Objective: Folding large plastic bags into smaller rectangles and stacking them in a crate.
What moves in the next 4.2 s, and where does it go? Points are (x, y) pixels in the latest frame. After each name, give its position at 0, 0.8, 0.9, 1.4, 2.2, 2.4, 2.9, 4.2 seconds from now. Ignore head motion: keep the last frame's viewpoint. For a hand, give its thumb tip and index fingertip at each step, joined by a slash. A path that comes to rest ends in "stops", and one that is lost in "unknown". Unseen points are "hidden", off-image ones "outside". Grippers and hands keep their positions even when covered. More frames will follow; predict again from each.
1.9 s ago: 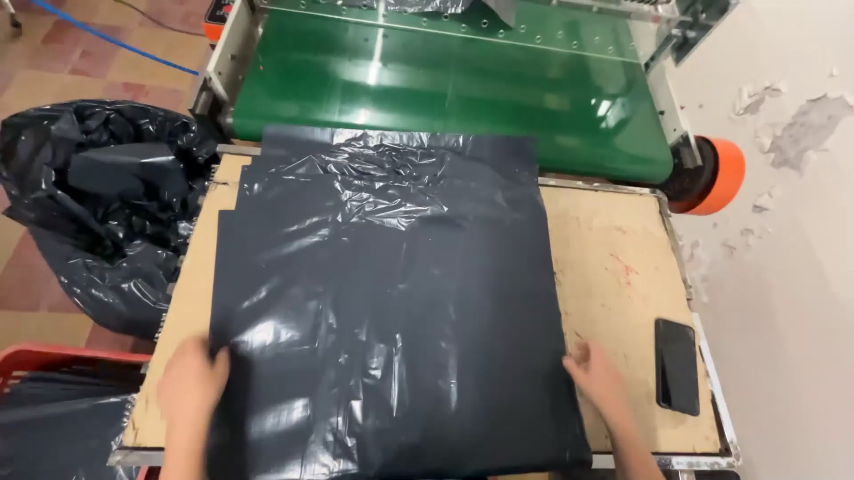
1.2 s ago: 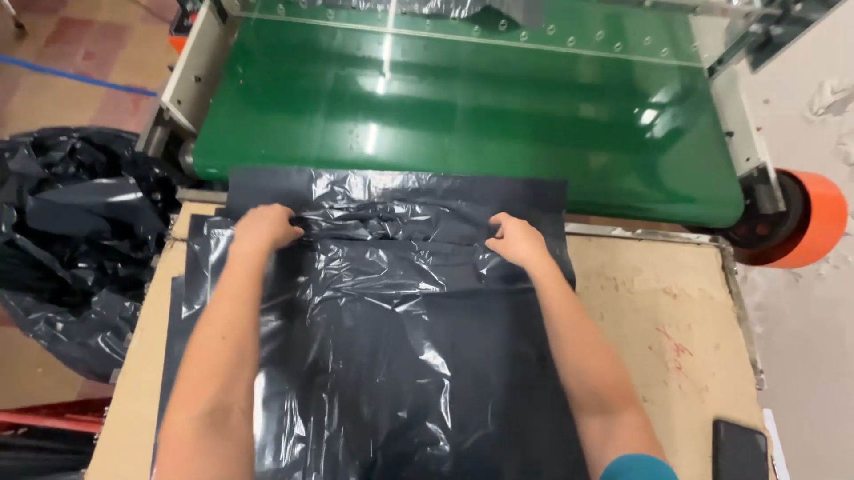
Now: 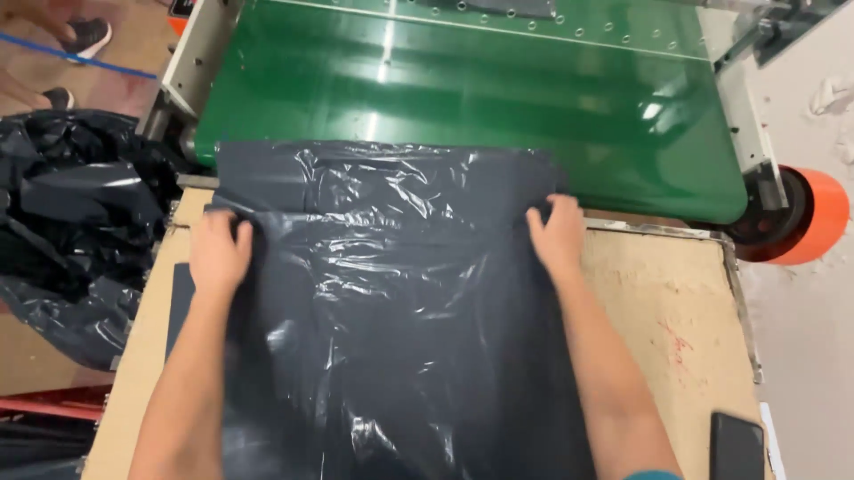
black plastic bag bundle: (398, 327) (421, 296) (412, 297) (394, 305) (395, 312) (390, 314) (366, 421) (387, 359)
left hand: (247, 222)/(232, 217) (222, 159)/(222, 161) (216, 151)/(216, 152) (392, 324)/(389, 282) (383, 319)/(375, 287) (357, 291)/(359, 283) (162, 284)/(227, 285) (204, 254)/(202, 252)
right hand: (532, 209)/(550, 197) (573, 177)/(581, 176) (569, 172)/(580, 179) (523, 258)/(551, 235) (532, 263)/(558, 248) (542, 229)/(555, 216) (566, 372)/(565, 355) (576, 239)/(570, 229)

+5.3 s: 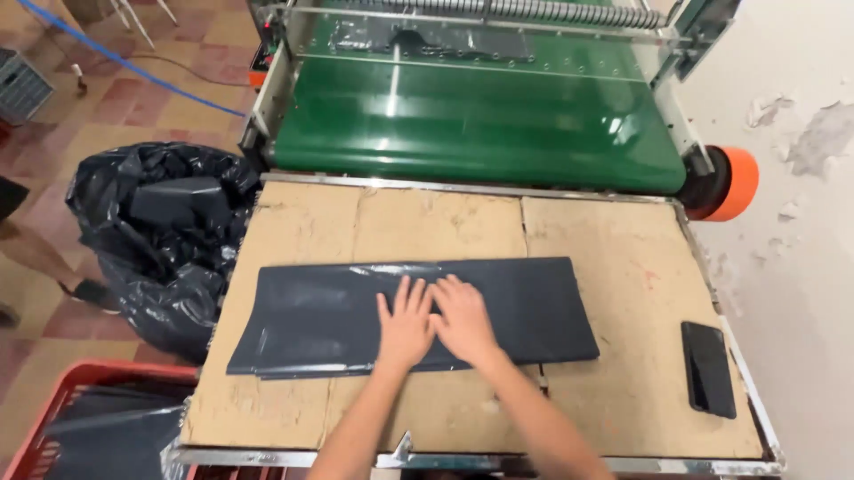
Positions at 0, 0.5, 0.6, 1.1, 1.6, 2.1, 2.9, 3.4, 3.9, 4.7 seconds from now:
black plastic bag bundle: (414, 317) (419, 308) (419, 308) (412, 316) (421, 309) (460, 376) (499, 335) (514, 330) (506, 335) (487, 328)
left hand: (432, 320)/(432, 292) (394, 293)/(376, 261) (365, 289)/(343, 259) (387, 362)/(375, 320) (324, 358)/(322, 355) (436, 385)/(427, 383) (426, 335)/(416, 345) (495, 268)/(480, 258) (497, 262)/(482, 259) (455, 296)/(450, 277)
right hand: (430, 316)/(431, 288) (455, 284)/(474, 254) (474, 281)/(493, 252) (401, 355)/(407, 315) (425, 377)/(425, 332) (444, 427)/(438, 407) (516, 414)/(516, 409) (570, 306)/(590, 277) (560, 315)/(559, 313) (534, 276)/(532, 257)

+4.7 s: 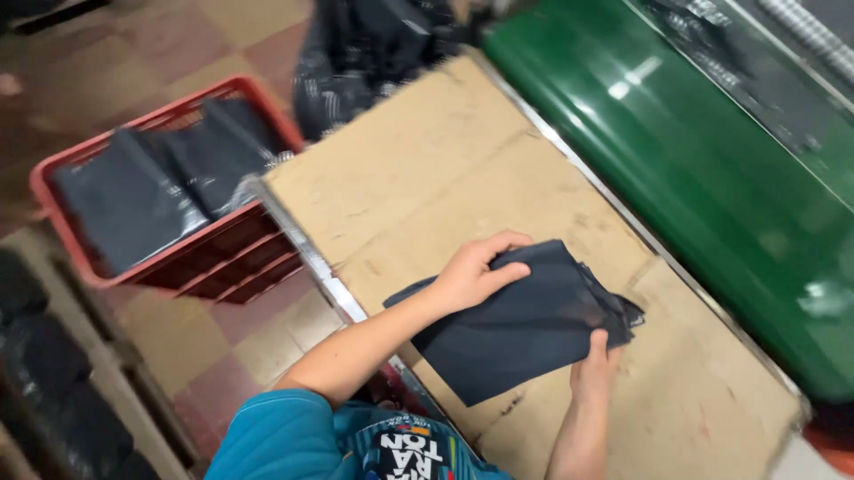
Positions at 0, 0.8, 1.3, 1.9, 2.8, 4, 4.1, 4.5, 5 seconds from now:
black plastic bag bundle: (520, 320) (154, 115) (214, 161) (227, 146) stops
black plastic bag bundle: (747, 67) (747, 67) (747, 67) (747, 67) (747, 67) (747, 67) (747, 67) (747, 67) (631, 119)
left hand: (526, 265)/(537, 249) (56, 105)/(61, 112) (160, 142)/(157, 145) (239, 114)/(197, 119) (209, 154)/(199, 141) (414, 296)/(413, 277) (414, 295)/(407, 281) (524, 208)/(521, 214) (554, 133)/(561, 141)
right hand: (600, 328)/(613, 313) (214, 135)/(230, 114) (264, 158)/(271, 157) (212, 188)/(232, 147) (353, 181)/(362, 163) (530, 382)/(553, 381) (531, 368)/(552, 371) (520, 353)/(544, 359) (521, 359)/(547, 363)

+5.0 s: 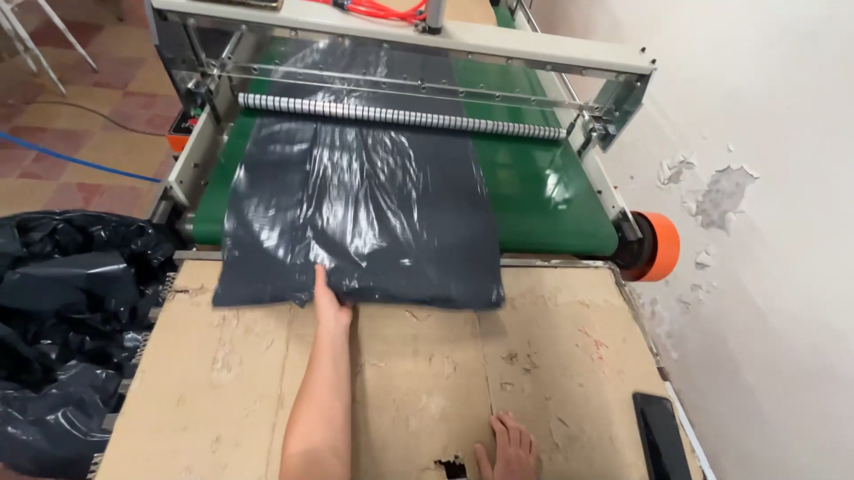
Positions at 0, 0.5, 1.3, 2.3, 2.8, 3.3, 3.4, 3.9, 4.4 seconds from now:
black plastic bag bundle: (360, 193) (345, 298) (343, 368) (363, 343) (364, 350) (368, 374) (364, 377) (360, 388) (364, 392)
left hand: (321, 262)/(332, 260) (270, 459)/(274, 435) (214, 311)/(210, 272) outside outside outside outside (373, 384)/(368, 349) (372, 327)/(355, 302)
right hand: (474, 440)/(490, 418) (498, 420)/(534, 386) (582, 421)/(556, 393) (552, 465)/(556, 463) (539, 471)/(556, 468) outside outside/(535, 459) (383, 378)/(378, 355) (476, 259)/(500, 256)

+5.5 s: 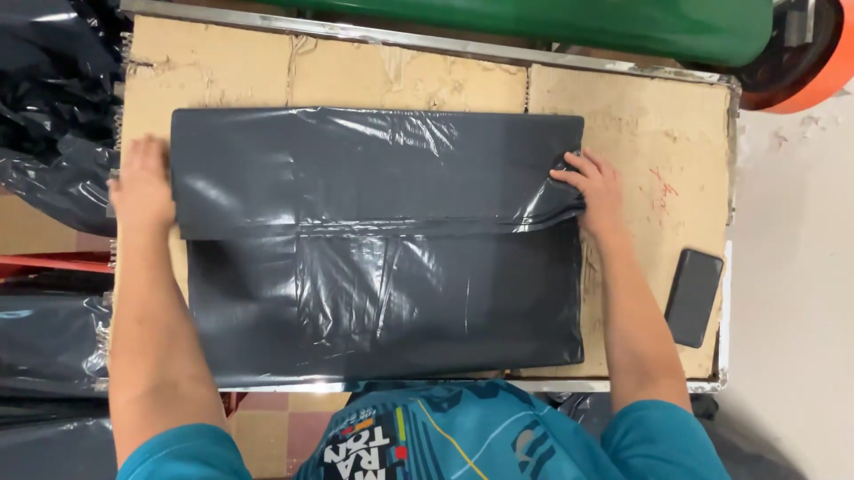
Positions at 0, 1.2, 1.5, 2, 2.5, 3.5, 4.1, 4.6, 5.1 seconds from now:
black plastic bag bundle: (382, 243) (393, 225) (382, 270) (381, 273) (383, 283) (396, 265) (479, 299) (484, 288) (483, 291)
left hand: (162, 178)/(164, 141) (202, 93)/(202, 92) (186, 281)/(202, 266) (249, 361)/(238, 331) (357, 338)/(332, 289) (300, 344)/(303, 333) (409, 262)/(393, 270) (383, 282)/(378, 285) (491, 239)/(472, 199)
right hand: (582, 198)/(554, 173) (582, 113)/(585, 105) (590, 272)/(588, 276) (551, 338)/(546, 336) (435, 317)/(459, 274) (359, 354)/(352, 315) (488, 356)/(468, 348) (473, 382)/(471, 381) (541, 345)/(551, 325)

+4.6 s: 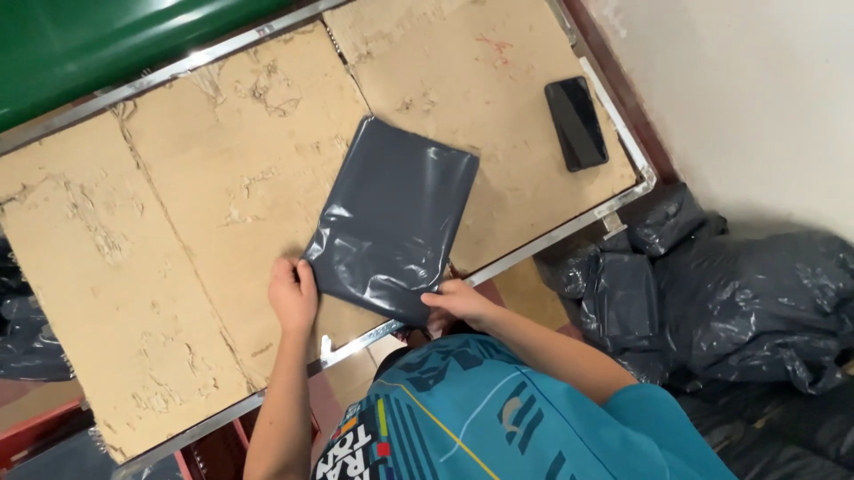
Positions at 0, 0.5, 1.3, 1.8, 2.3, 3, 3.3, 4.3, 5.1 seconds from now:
black plastic bag bundle: (394, 220) (394, 222) (307, 396) outside (110, 477) outside (107, 470) outside outside
left hand: (301, 262)/(301, 267) (365, 173)/(331, 151) outside outside outside outside (31, 472)/outside outside (286, 305)/(271, 298)
right hand: (419, 299)/(425, 302) (462, 236)/(469, 217) (293, 313)/(270, 285) outside (78, 456)/(78, 427) outside outside/(115, 473) (80, 403)/(63, 372) (406, 206)/(410, 165)

